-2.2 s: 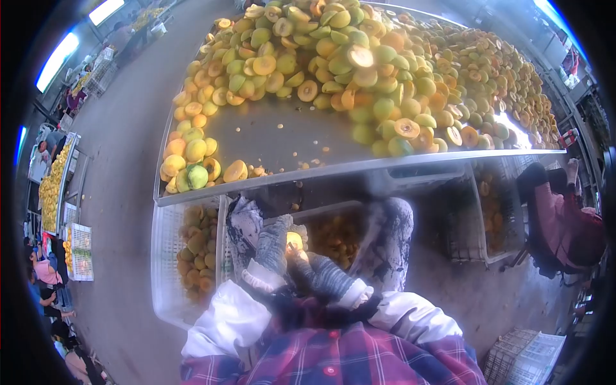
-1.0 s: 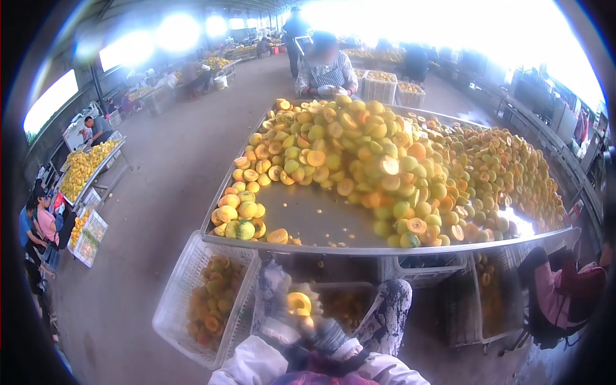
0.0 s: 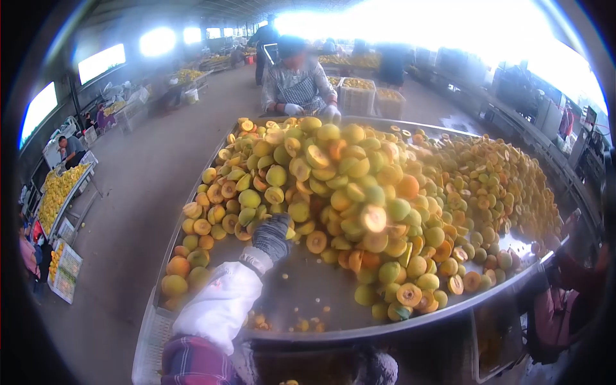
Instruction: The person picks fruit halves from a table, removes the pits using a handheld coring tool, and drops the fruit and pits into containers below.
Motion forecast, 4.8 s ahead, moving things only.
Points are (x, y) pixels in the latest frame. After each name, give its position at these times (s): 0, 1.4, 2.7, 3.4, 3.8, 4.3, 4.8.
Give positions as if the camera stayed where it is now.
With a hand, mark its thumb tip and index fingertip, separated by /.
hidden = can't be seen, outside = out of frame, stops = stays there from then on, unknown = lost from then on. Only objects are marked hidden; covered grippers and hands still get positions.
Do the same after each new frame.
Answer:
heap of peach halves: (332, 188) (332, 188) (332, 188) (363, 197) (346, 209) (319, 245) (356, 247)

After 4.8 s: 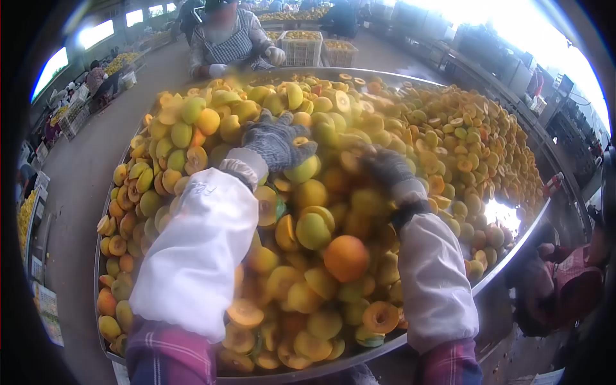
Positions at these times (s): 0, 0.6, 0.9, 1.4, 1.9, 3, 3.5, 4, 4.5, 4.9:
metal coring tool: hidden (219, 270) (209, 332) outside outside outside outside outside outside outside
orange peach half: hidden hidden hidden hidden (305, 318) outside outside outside outside outside
heap of peach halves: (308, 226) (254, 215) (241, 226) (244, 231) stops
left hand: (312, 147)/(302, 128) (232, 304)/(219, 268) (203, 342)/(189, 317) (348, 299)/(350, 255) (330, 320)/(314, 280) outside outside outside outside outside
right hand: (359, 163)/(364, 147) (214, 274)/(221, 257) (206, 335)/(208, 309) outside/(411, 384) outside outside outside outside outside outside

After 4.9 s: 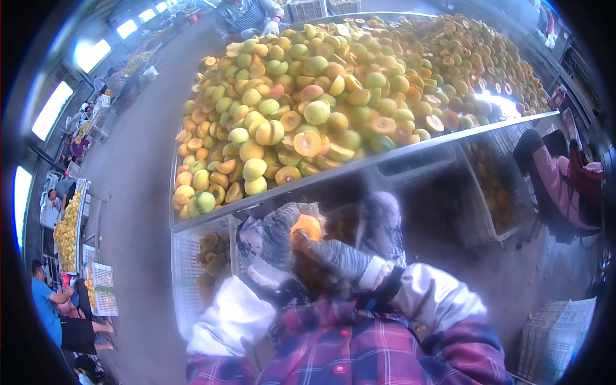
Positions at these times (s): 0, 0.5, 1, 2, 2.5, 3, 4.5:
metal coring tool: (302, 239) (304, 273) (302, 228) (304, 243) (293, 246) (315, 277) (301, 243)
yellow-green peach half: (254, 169) (254, 169) (243, 192) (299, 233) (291, 237) (214, 270) hidden
yellow peach half: (255, 187) (255, 187) (255, 187) (255, 187) (255, 187) (255, 187) (290, 237)
left hand: (296, 214)/(313, 217) (214, 219)/(197, 207) (219, 177)/(238, 173) (286, 207)/(292, 211) (286, 220)/(288, 218) (214, 257)/(208, 250) (271, 232)/(276, 222)
right hand: (314, 232)/(291, 245) (302, 269)/(306, 282) (310, 241)/(304, 229) (309, 252)/(309, 250) (292, 251)/(286, 260) (313, 278)/(312, 279) (310, 256)/(302, 242)

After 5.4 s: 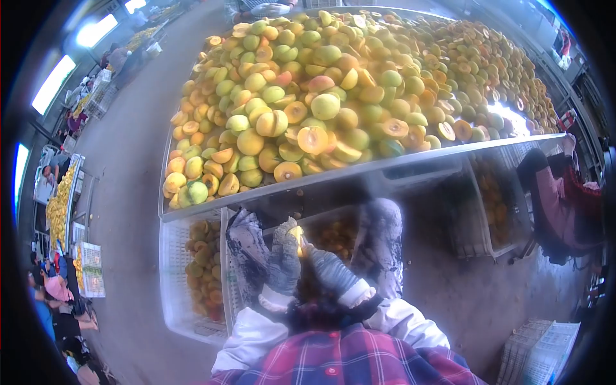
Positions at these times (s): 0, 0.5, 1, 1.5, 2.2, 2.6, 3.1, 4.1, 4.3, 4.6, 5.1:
metal coring tool: (304, 246) (308, 257) (313, 260) (302, 241) (310, 259) (307, 253) (311, 256) (308, 264) (301, 271) (301, 274) (305, 275)
yellow peach half: (296, 238) (301, 250) (308, 253) (300, 232) (310, 253) (301, 241) (308, 248) (300, 259) (298, 261) (297, 263) (292, 260)
left hand: (290, 230)/(293, 219) (295, 245)/(301, 242) (304, 255)/(308, 239) (283, 202)/(303, 217) (302, 218)/(305, 240) (278, 220)/(286, 220) (295, 209)/(311, 234) (303, 240)/(308, 244) (299, 237)/(309, 250) (289, 233)/(304, 247) (273, 240)/(287, 242)
right hand: (303, 258)/(298, 257) (315, 276)/(315, 262) (310, 274)/(311, 271) (301, 262)/(294, 252) (305, 290)/(297, 278) (300, 270)/(297, 262) (306, 271)/(301, 268) (294, 285)/(296, 279) (295, 285)/(290, 285) (298, 279)/(290, 287) (302, 288)/(302, 269)

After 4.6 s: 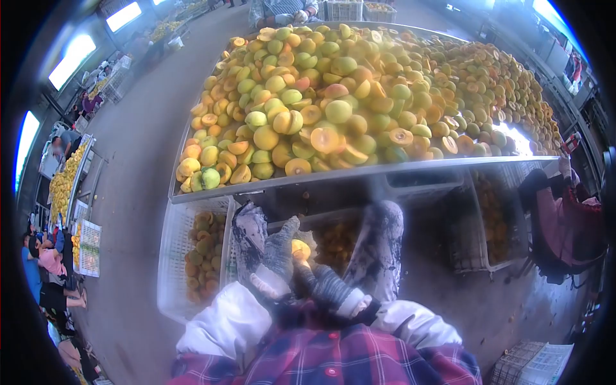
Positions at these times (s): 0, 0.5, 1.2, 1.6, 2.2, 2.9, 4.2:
metal coring tool: (301, 261) (305, 264) (302, 272) (301, 276) (316, 269) (318, 252) (317, 217)
orange peach half: (297, 167) (297, 167) (297, 167) (297, 167) (297, 167) (292, 163) (293, 190)
left hand: (295, 218)/(307, 234) (279, 225)/(291, 230) (255, 225)/(271, 230) (283, 222)/(301, 236) (288, 189)/(281, 188) (295, 156)/(284, 151) (273, 176)/(296, 173)
right hand: (298, 265)/(289, 273) (300, 276)/(302, 259) (293, 281)/(288, 275) (318, 266)/(306, 270) (325, 267)/(316, 280) (320, 256)/(313, 257) (320, 239)/(311, 217)

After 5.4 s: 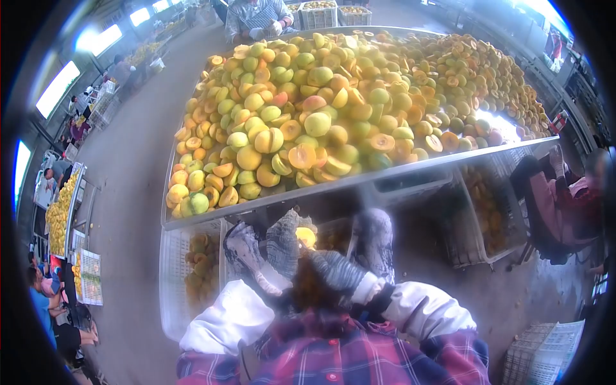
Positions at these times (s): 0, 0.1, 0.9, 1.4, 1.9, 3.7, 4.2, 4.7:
metal coring tool: (306, 248) (307, 248) (298, 273) (297, 290) (305, 268) (314, 256) (301, 261) (301, 289)
orange peach half: (305, 237) (305, 235) (282, 255) hidden hidden hidden hidden hidden
yellow peach half: hidden hidden (281, 165) (281, 165) (296, 178) (311, 248) (299, 251) hidden
left hand: (296, 212)/(306, 218) (296, 211)/(305, 217) (259, 226)/(283, 236) (256, 178)/(235, 157) (298, 167)/(294, 157) (321, 242)/(325, 237) (291, 238)/(302, 232) (179, 245)/(173, 241)
right hand: (305, 260)/(297, 262) (304, 256)/(297, 258) (297, 276)/(290, 274) (289, 290)/(296, 299) (307, 271)/(302, 270) (316, 267)/(306, 265) (306, 270)/(295, 268) (297, 293)/(305, 300)

